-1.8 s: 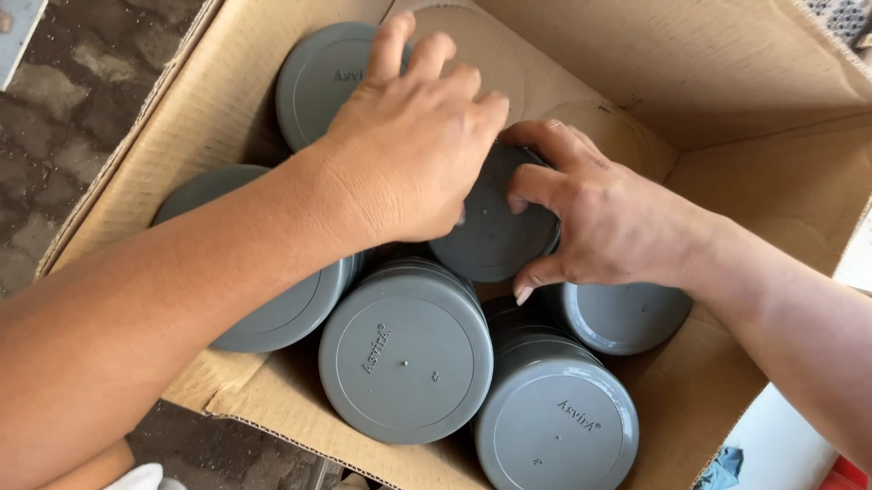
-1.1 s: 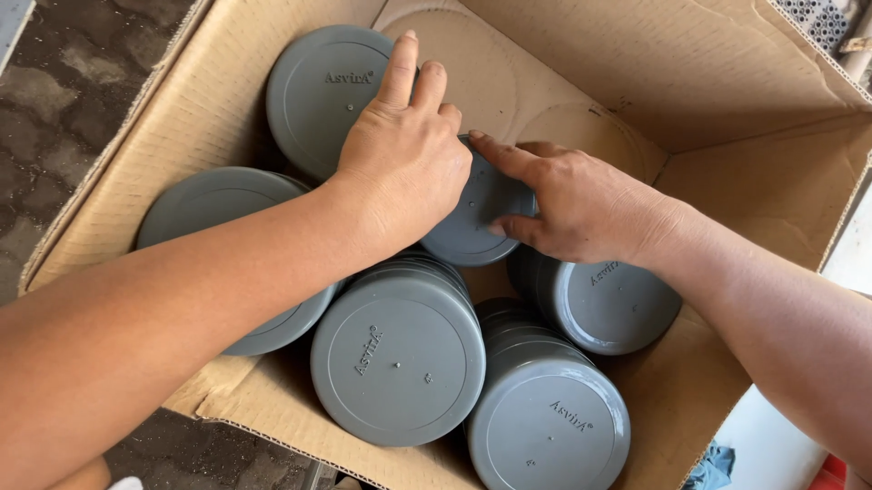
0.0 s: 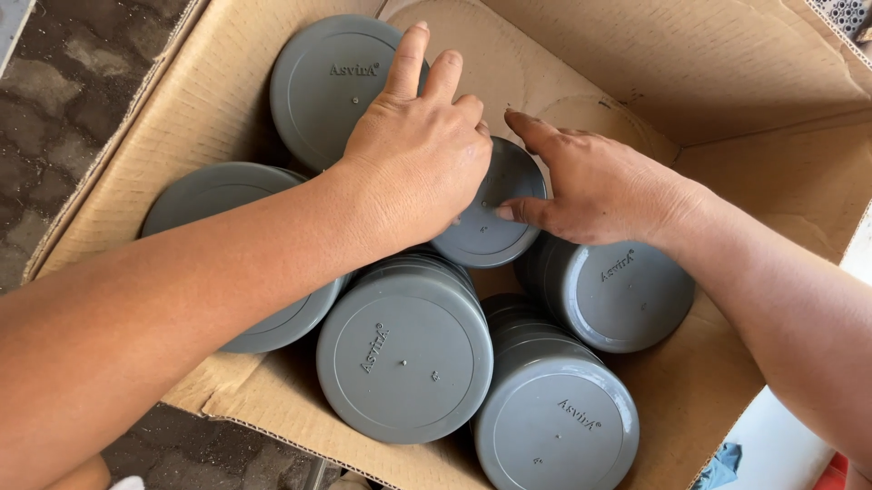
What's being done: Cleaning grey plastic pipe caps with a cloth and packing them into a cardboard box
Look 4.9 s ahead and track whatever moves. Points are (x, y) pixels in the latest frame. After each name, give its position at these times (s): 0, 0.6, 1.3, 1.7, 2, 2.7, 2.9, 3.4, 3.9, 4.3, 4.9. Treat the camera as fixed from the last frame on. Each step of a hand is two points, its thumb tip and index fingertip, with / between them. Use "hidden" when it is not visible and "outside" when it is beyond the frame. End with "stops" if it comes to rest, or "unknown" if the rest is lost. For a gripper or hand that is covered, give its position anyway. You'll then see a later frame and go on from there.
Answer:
blue cloth: (721, 468) (721, 468) (721, 468) (721, 468) outside (654, 465) (643, 456) (628, 435) (621, 430) (623, 368) (623, 368)
left hand: (458, 196)/(461, 142) (507, 272)/(508, 244) outside outside outside outside/(805, 475) (770, 486)/(789, 473) (774, 488)/(783, 477) outside outside outside
right hand: (502, 214)/(513, 114) (588, 293)/(569, 240) outside outside outside outside/(807, 487) outside/(793, 478) (762, 486)/(791, 475) outside outside outside

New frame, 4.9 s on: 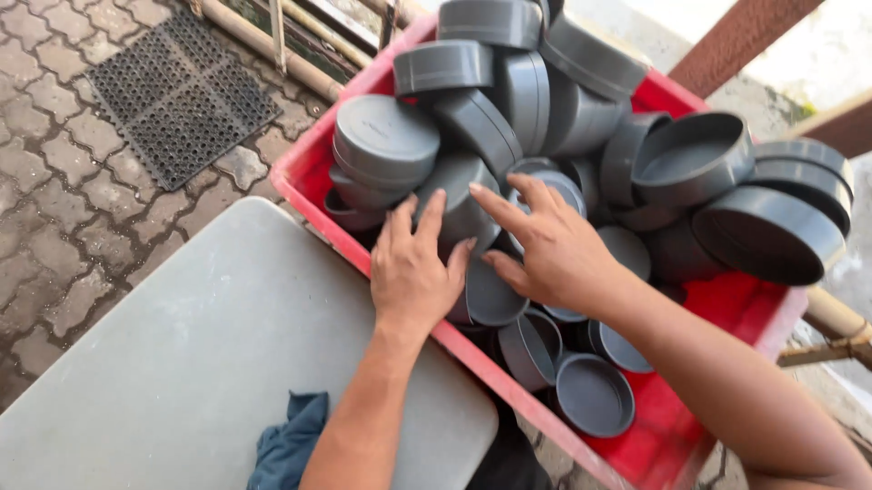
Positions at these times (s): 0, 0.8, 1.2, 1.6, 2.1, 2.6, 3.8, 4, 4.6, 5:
blue cloth: (290, 446) (290, 446) (290, 446) (290, 446) (290, 446) (290, 446) (354, 465) outside outside (331, 472)
grey plastic pipe cap: (456, 200) (481, 209) (478, 222) (491, 225) (469, 256) outside outside outside outside outside
left hand: (472, 246)/(440, 194) (475, 265)/(458, 217) (482, 281)/(424, 187) (486, 291)/(422, 187) (465, 364)/(391, 227) outside outside outside outside outside
right hand: (491, 257)/(474, 185) (491, 277)/(512, 195) (499, 279)/(523, 222) (514, 286)/(496, 201) (493, 336)/(470, 249) outside outside outside outside outside

